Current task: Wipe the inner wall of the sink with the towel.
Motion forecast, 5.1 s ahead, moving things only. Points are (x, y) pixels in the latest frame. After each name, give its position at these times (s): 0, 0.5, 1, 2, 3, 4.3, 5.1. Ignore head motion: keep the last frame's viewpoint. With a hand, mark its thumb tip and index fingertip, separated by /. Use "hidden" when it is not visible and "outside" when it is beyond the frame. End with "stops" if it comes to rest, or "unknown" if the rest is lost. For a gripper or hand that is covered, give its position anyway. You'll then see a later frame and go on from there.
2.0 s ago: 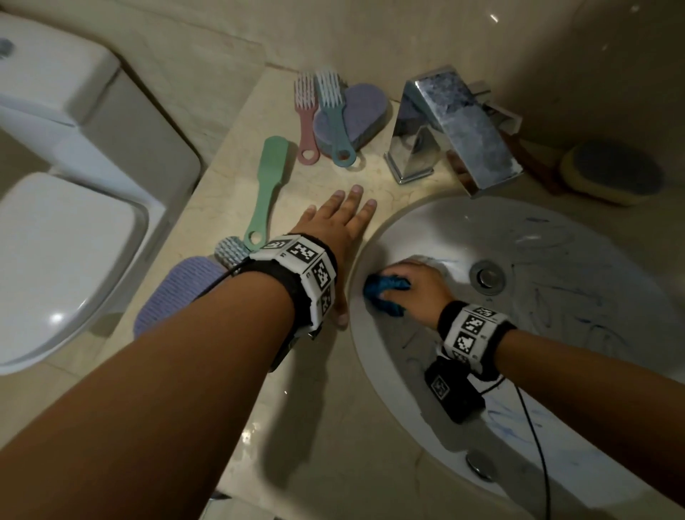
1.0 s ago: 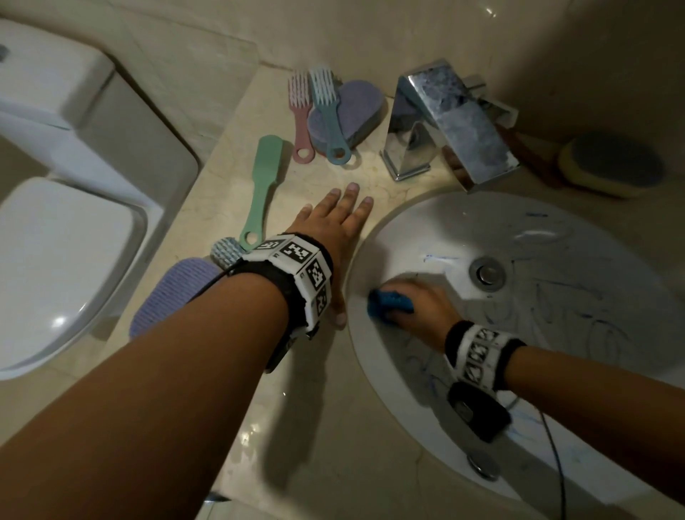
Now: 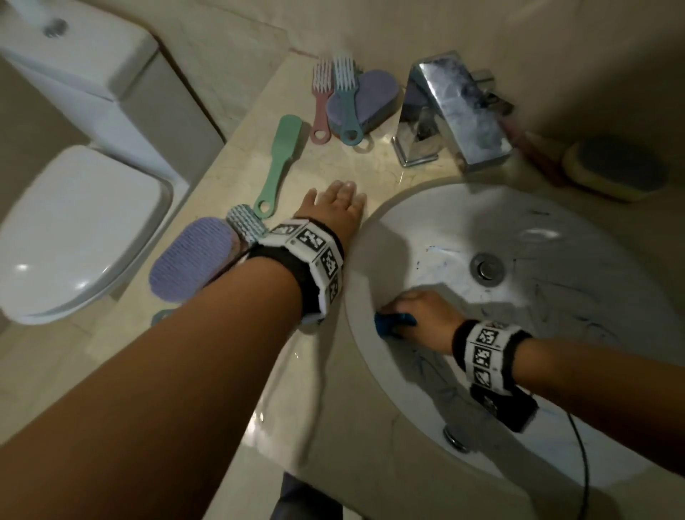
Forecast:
blue towel: (392, 323) (406, 346) (404, 344) (402, 349) (420, 237) (491, 342) (486, 337)
left hand: (349, 242)/(365, 183) (350, 356)/(342, 232) (349, 359)/(341, 230) (350, 359)/(343, 229) (350, 357)/(344, 228) (458, 357)/(474, 280) (497, 310)/(469, 260)
right hand: (393, 328)/(381, 311) (416, 347)/(394, 334) (415, 343)/(393, 334) (412, 349)/(392, 340) (425, 239)/(425, 232) (528, 324)/(524, 324) (488, 295)/(500, 264)

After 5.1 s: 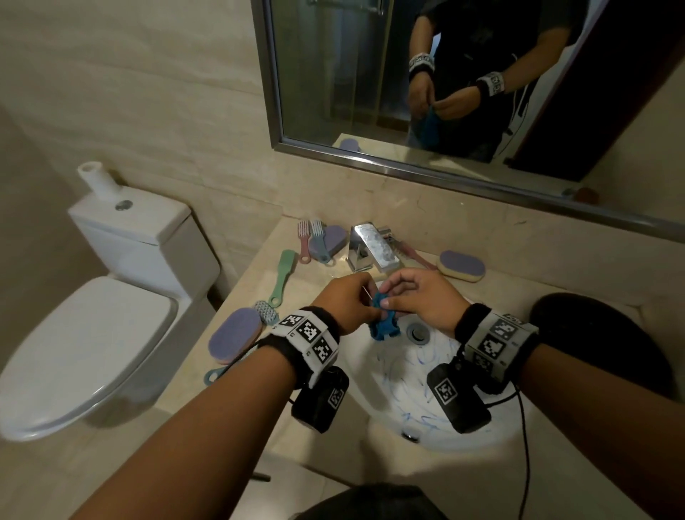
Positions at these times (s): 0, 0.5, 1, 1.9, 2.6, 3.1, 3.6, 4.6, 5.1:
blue towel: (384, 319) (388, 309) (400, 297) (394, 325) (390, 319) (395, 319) (384, 317) (401, 333) (388, 336)
left hand: (386, 310)/(375, 295) (353, 291)/(344, 298) (353, 327)/(344, 303) (370, 279)/(367, 287) (376, 311)/(373, 280) (391, 312)/(388, 300) (362, 285)/(366, 274) (392, 332)/(389, 331) (381, 357)/(371, 327)
right hand: (382, 305)/(381, 293) (432, 281)/(423, 283) (423, 250)/(419, 252) (404, 273)/(411, 288) (395, 276)/(388, 275) (420, 281)/(418, 261) (391, 309)/(388, 307) (412, 320)/(416, 320) (393, 337)/(389, 319)

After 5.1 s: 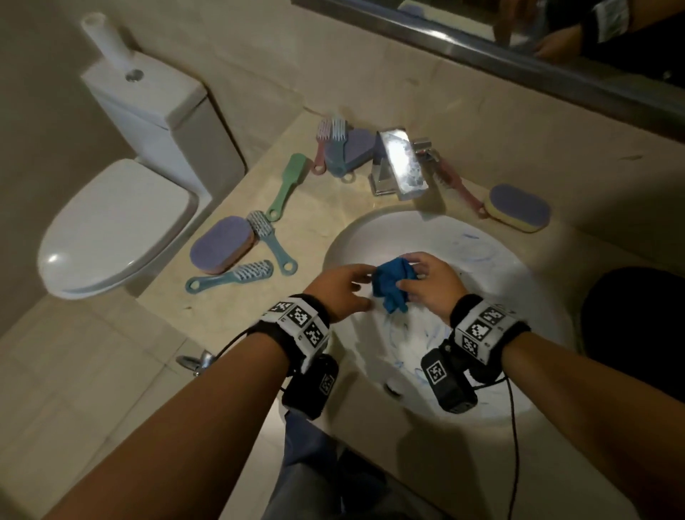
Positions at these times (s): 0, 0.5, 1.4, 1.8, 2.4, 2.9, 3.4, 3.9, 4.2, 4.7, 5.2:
blue towel: (392, 282) (360, 274) (372, 261) (399, 256) (373, 284) (384, 271) (392, 270) (406, 258) (413, 258) (382, 281) (375, 324)
left hand: (373, 305)/(373, 267) (322, 312)/(326, 237) (316, 317)/(330, 233) stops
right hand: (399, 284)/(399, 261) (357, 286)/(356, 274) (373, 259)/(375, 257) (397, 246)/(407, 251) (372, 281)/(382, 279) (383, 270)/(385, 258) (396, 274)/(395, 276) (411, 266)/(404, 254) (411, 260)/(414, 257) (384, 291)/(379, 285) (383, 326)/(369, 319)

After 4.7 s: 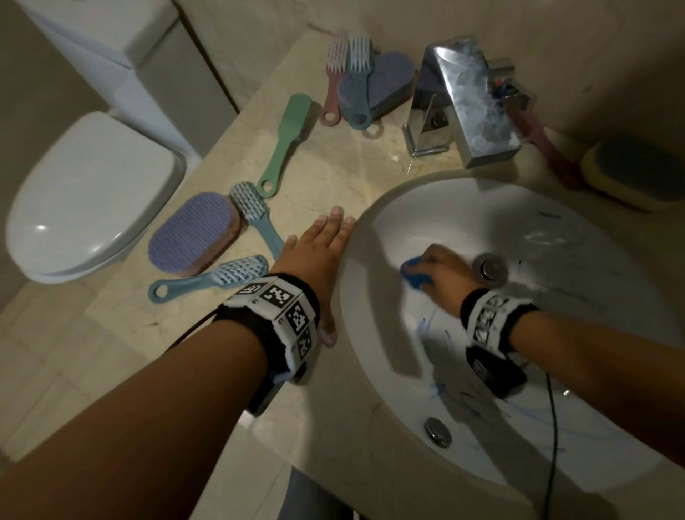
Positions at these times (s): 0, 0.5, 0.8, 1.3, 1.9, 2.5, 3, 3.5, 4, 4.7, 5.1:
blue towel: (414, 273) (406, 332) (399, 307) (406, 338) (409, 303) (419, 371) (424, 383) (418, 351) (444, 279) (454, 283) (443, 297)
right hand: (417, 287)/(410, 277) (417, 335)/(398, 323) (408, 309)/(389, 295) (414, 338)/(396, 329) (417, 302)/(399, 289) (427, 371)/(402, 364) (428, 395)/(410, 372) (423, 360)/(407, 344) (443, 278)/(438, 272) (459, 289)/(455, 282) (445, 299)/(421, 294)

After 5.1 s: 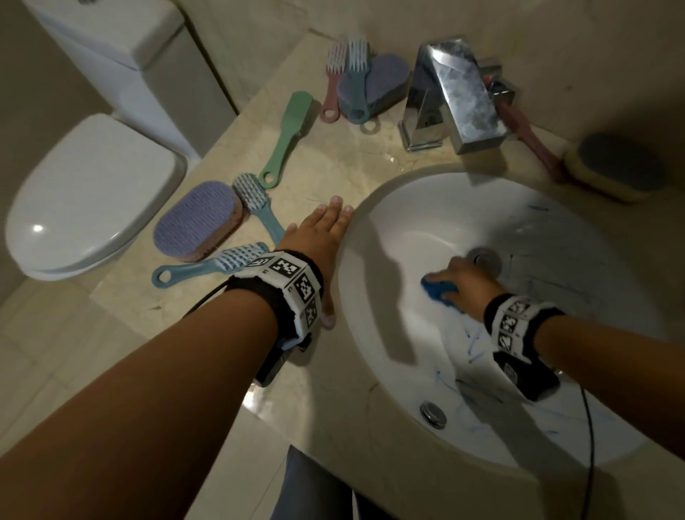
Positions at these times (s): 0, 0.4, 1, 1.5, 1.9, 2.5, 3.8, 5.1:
blue towel: (438, 288) (431, 316) (424, 362) (431, 377) (455, 271) (445, 311) (520, 207) (430, 284)
right hand: (439, 291)/(417, 285) (436, 318)/(415, 303) (424, 365)/(406, 346) (440, 380)/(412, 371) (465, 275)/(469, 274) (453, 311)/(437, 295) (537, 238)/(521, 225) (423, 289)/(434, 286)

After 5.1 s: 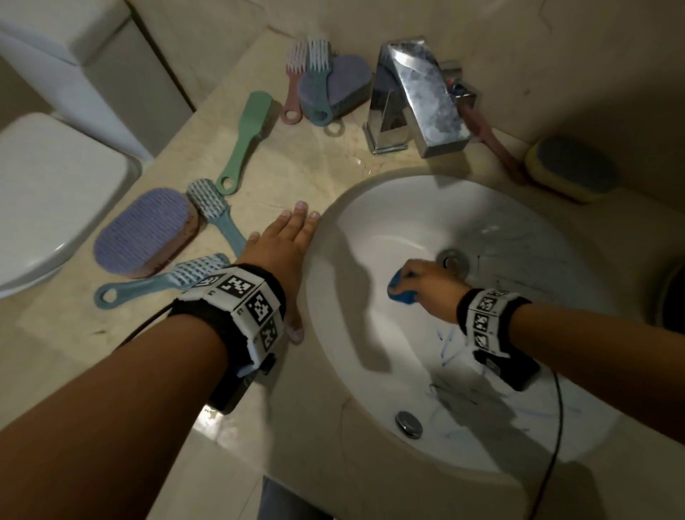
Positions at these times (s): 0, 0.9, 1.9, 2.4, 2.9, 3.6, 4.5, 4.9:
blue towel: (401, 288) (410, 340) outside outside hidden hidden outside hidden
left hand: (295, 339)/(311, 208) (293, 338)/(310, 210) outside/(440, 451) outside outside unknown
right hand: (394, 294)/(405, 290) (416, 338)/(396, 329) (542, 492)/(514, 514) unknown

